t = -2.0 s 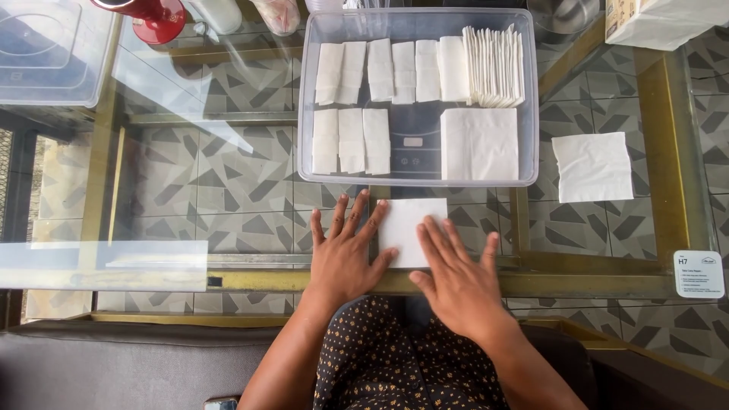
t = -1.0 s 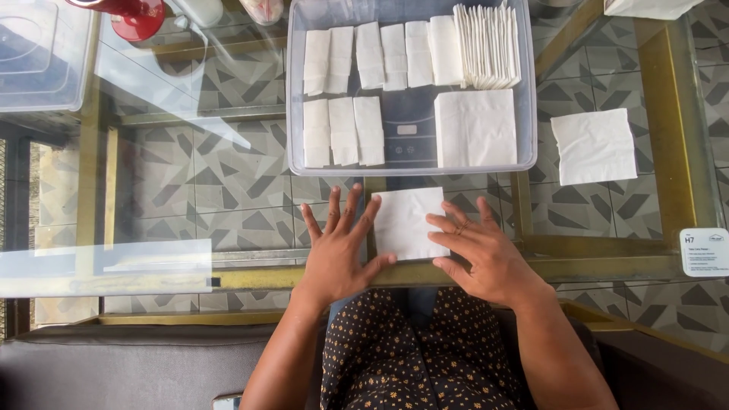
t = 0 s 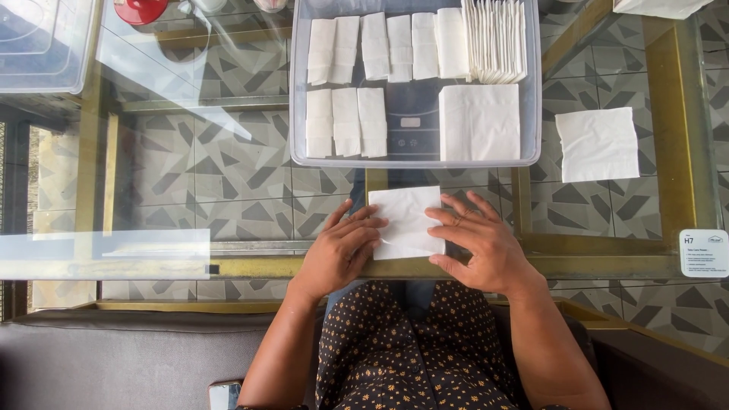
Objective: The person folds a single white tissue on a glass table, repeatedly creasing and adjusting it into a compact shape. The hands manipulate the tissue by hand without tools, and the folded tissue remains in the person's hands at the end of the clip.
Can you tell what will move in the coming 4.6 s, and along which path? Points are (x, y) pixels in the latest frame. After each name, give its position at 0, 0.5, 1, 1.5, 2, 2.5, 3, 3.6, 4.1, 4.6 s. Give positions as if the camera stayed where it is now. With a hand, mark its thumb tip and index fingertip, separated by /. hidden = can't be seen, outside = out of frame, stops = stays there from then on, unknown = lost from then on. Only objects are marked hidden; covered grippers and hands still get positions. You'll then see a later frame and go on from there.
left hand: (381, 243)/(380, 240) (376, 238)/(376, 235) (384, 256)/(381, 243) (379, 243)/(375, 239) (381, 236)/(374, 232) (380, 237)/(371, 235) (379, 236)/(368, 236) (380, 236)/(371, 227) (381, 238)/(387, 217) (382, 237)/(386, 217)
right hand: (427, 259)/(430, 238) (431, 250)/(427, 240) (431, 246)/(432, 243) (434, 241)/(437, 236) (433, 235)/(443, 232) (432, 232)/(446, 235) (432, 231)/(445, 235) (434, 231)/(444, 230) (437, 231)/(438, 227) (423, 234)/(438, 227)

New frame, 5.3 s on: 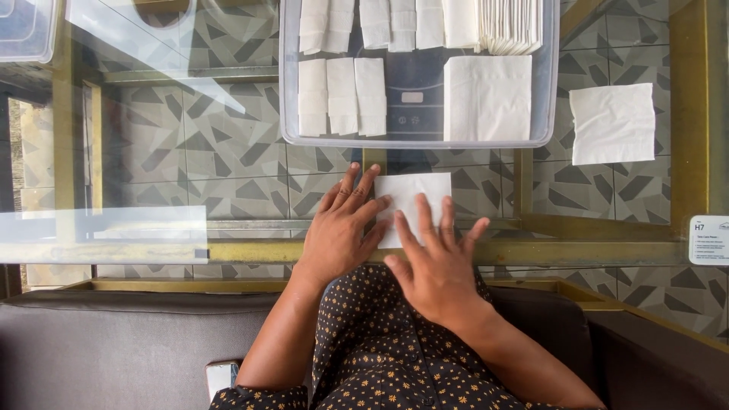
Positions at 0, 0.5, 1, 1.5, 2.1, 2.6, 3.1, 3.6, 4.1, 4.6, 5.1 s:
left hand: (386, 224)/(390, 202) (383, 225)/(388, 203) (382, 221)/(389, 203) (387, 228)/(381, 212) (385, 248)/(386, 238) (382, 246)/(385, 240) (433, 253)/(434, 244) (439, 250)/(438, 247) (441, 245)/(442, 246) (441, 246)/(440, 245) (423, 260)/(415, 240)
right hand: (386, 261)/(395, 217) (438, 244)/(452, 205) (464, 233)/(465, 211) (446, 220)/(448, 208) (437, 246)/(438, 240) (443, 250)/(440, 242) (439, 251)/(438, 239) (436, 245)/(438, 238) stops

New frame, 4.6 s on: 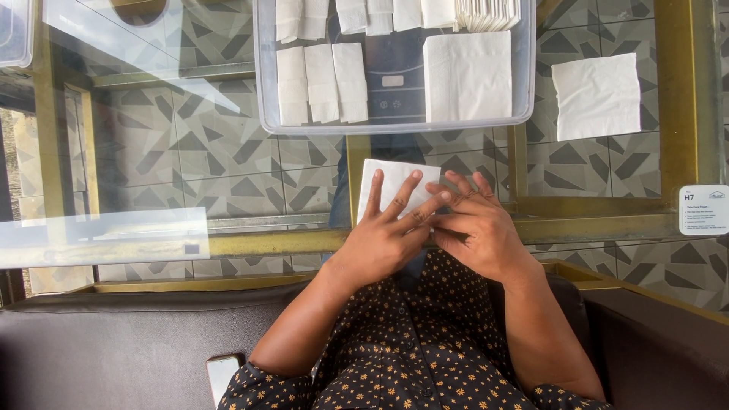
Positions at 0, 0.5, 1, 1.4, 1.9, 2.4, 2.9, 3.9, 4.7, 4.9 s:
left hand: (429, 229)/(428, 229) (412, 244)/(403, 225) (410, 243)/(404, 226) (401, 241)/(390, 220) (377, 228)/(372, 225) (376, 217)/(368, 213) (375, 219)/(366, 218) (375, 219)/(375, 204) stops
right hand: (425, 230)/(425, 225) (427, 228)/(426, 225) (432, 230)/(430, 227) (430, 229)/(430, 227) (431, 222)/(435, 217) (435, 217)/(446, 215) (433, 217)/(446, 216) (420, 223)/(423, 218) (406, 252)/(404, 219) (426, 252)/(427, 217)

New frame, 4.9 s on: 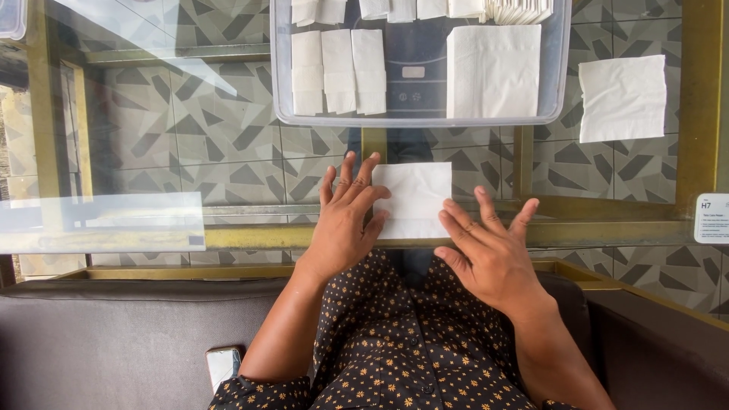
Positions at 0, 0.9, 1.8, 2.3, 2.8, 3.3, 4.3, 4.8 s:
left hand: (383, 215)/(387, 201) (382, 216)/(386, 202) (374, 211)/(383, 190) (399, 256)/(390, 212) (390, 259)/(389, 213) (381, 259)/(388, 214) (374, 258)/(390, 214) (370, 262)/(391, 217)
right hand: (437, 251)/(439, 215) (426, 254)/(435, 211) (420, 245)/(433, 202) (418, 251)/(429, 205) (387, 250)/(394, 202) (375, 255)/(374, 199) (436, 202)/(447, 158) (432, 236)/(441, 182)

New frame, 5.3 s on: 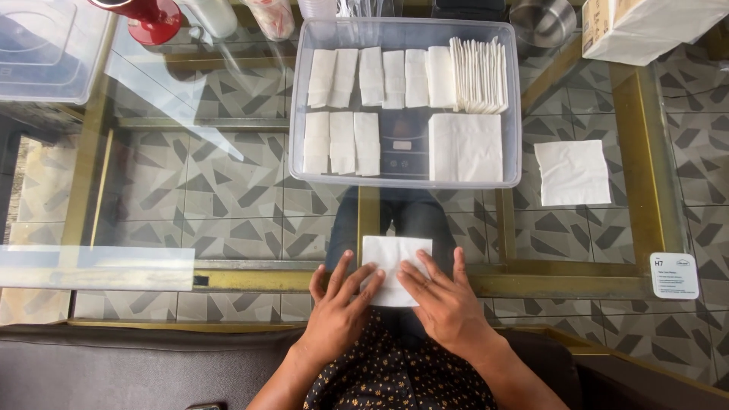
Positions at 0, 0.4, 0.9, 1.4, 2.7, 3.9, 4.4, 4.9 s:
white paper tissue: (396, 271) (395, 279) (401, 227) (402, 230) (409, 233) (409, 236) (405, 233) (401, 233)
left hand: (358, 302)/(380, 273) (375, 297)/(388, 280) (391, 255)/(394, 227) (397, 274)/(402, 243) (389, 270)/(393, 248) (391, 277)/(399, 252) (383, 262)/(380, 255) (381, 262)/(377, 258)
right hand: (407, 296)/(401, 274) (411, 291)/(405, 281) (428, 250)/(450, 224) (450, 252)/(425, 234) (419, 259)/(417, 249) (423, 259)/(423, 256) (421, 258)/(425, 254) (415, 253)/(422, 252)

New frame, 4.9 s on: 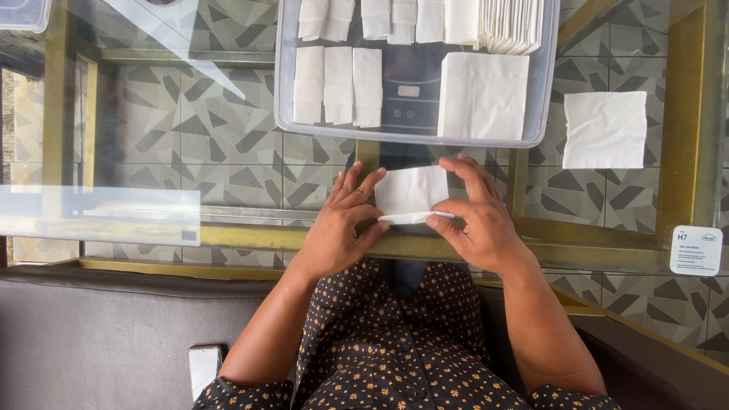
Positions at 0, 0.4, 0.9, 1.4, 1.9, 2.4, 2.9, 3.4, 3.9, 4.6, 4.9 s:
right hand: (426, 219)/(434, 217) (427, 214)/(433, 216) (424, 210)/(438, 214) (426, 210)/(441, 214) (427, 211)/(444, 214) (427, 209)/(444, 215) (429, 210)/(447, 214) (439, 208)/(450, 208) (451, 211)/(444, 216) (429, 205)/(443, 213) (429, 206)/(439, 206)

